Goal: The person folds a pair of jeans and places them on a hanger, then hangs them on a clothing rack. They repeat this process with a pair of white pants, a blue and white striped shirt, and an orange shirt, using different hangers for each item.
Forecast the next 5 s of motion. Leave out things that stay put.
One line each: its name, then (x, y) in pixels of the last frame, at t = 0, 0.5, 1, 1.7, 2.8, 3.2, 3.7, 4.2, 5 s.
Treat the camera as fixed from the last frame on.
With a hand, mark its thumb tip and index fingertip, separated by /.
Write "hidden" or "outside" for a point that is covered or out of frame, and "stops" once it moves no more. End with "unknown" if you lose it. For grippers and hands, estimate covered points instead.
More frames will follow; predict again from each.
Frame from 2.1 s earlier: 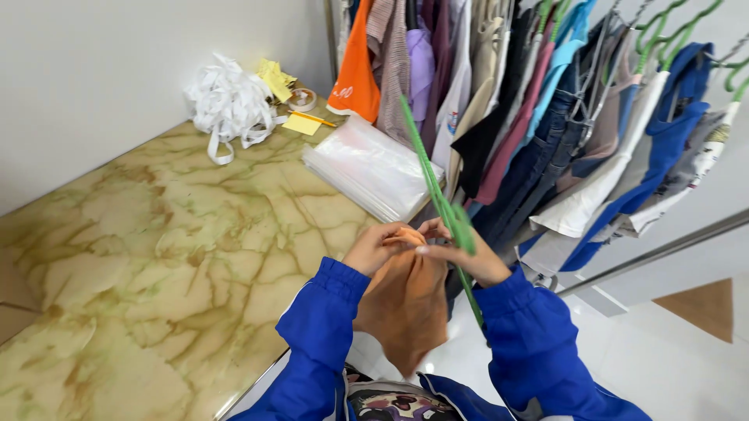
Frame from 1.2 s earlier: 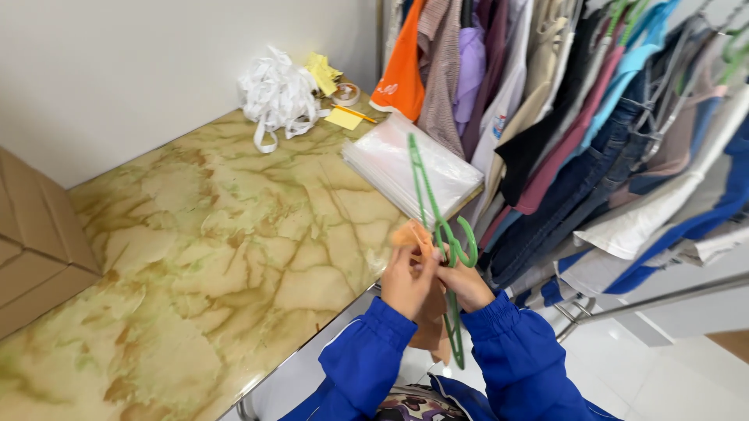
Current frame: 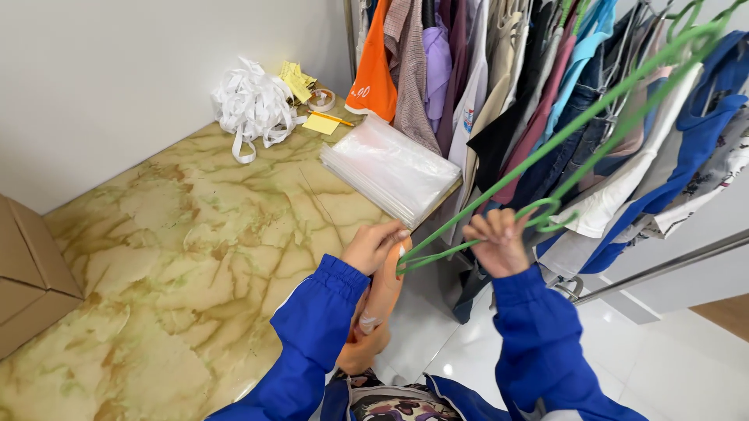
orange printed T-shirt: (374, 310) (403, 281) (399, 289) (424, 278) (399, 280) (406, 291) (423, 300) (434, 287) (423, 281)
green plastic hanger: (544, 193) (436, 225) (450, 237) (459, 222) (409, 213) (422, 232) (450, 234) (473, 229) (464, 221)
left hand: (405, 233)/(409, 235) (328, 212)/(333, 202) (400, 250)/(400, 243) (367, 258)/(369, 250) (307, 227)/(310, 230) (336, 237)/(333, 240) (330, 246)/(330, 249) (364, 272)/(360, 268) (378, 246)/(375, 239)
right hand: (535, 209)/(507, 238) (442, 228)/(446, 253) (475, 205)/(482, 228) (486, 191)/(495, 215) (458, 225)/(452, 225) (460, 207)/(443, 211) (474, 205)/(465, 215) (501, 193)/(486, 204) (488, 188)/(473, 196)

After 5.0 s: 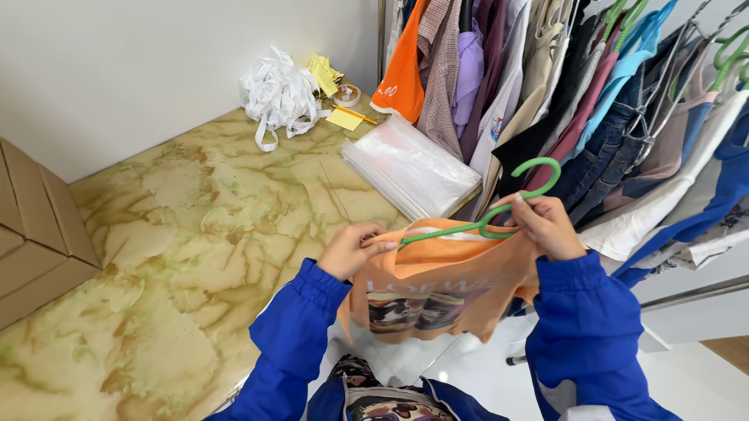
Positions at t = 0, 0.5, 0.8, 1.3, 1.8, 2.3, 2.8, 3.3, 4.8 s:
orange printed T-shirt: (435, 287) (447, 288) (489, 294) (483, 289) (456, 261) (471, 269) (462, 268) (452, 262) (671, 380)
green plastic hanger: (482, 230) (488, 227) (542, 230) (545, 226) (470, 198) (490, 209) (470, 200) (468, 205) (692, 268)
left hand: (392, 247)/(390, 239) (393, 241)/(388, 232) (407, 248)/(391, 259) (441, 226)/(434, 223) (377, 206)/(367, 206) (397, 223)/(386, 222) (396, 209)/(384, 204) (396, 206)/(386, 206) (650, 233)/(676, 218)
right hand: (511, 199)/(494, 206) (512, 191)/(507, 211) (576, 196)/(592, 237) (584, 206)/(569, 212) (568, 247)/(575, 244) (576, 262)/(583, 261) (586, 263)/(585, 238) (562, 238)/(556, 219) outside/(736, 339)

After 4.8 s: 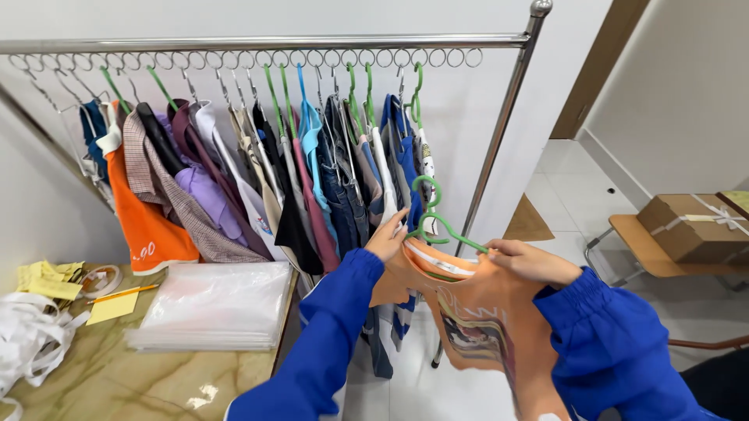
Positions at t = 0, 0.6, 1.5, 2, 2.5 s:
orange printed T-shirt: (480, 310) (449, 303) (400, 231) (393, 222) (393, 224)
green plastic hanger: (435, 234) (448, 215) (389, 134) (379, 126) (386, 139)
left hand: (406, 227)/(410, 208) (362, 219)/(361, 203) (380, 193)/(373, 187) (373, 190)/(367, 196) (372, 190)/(369, 204)
right hand: (493, 253)/(481, 257) (479, 234)/(468, 218) (393, 165)/(394, 143) (381, 155)/(384, 133) (386, 167)/(389, 172)

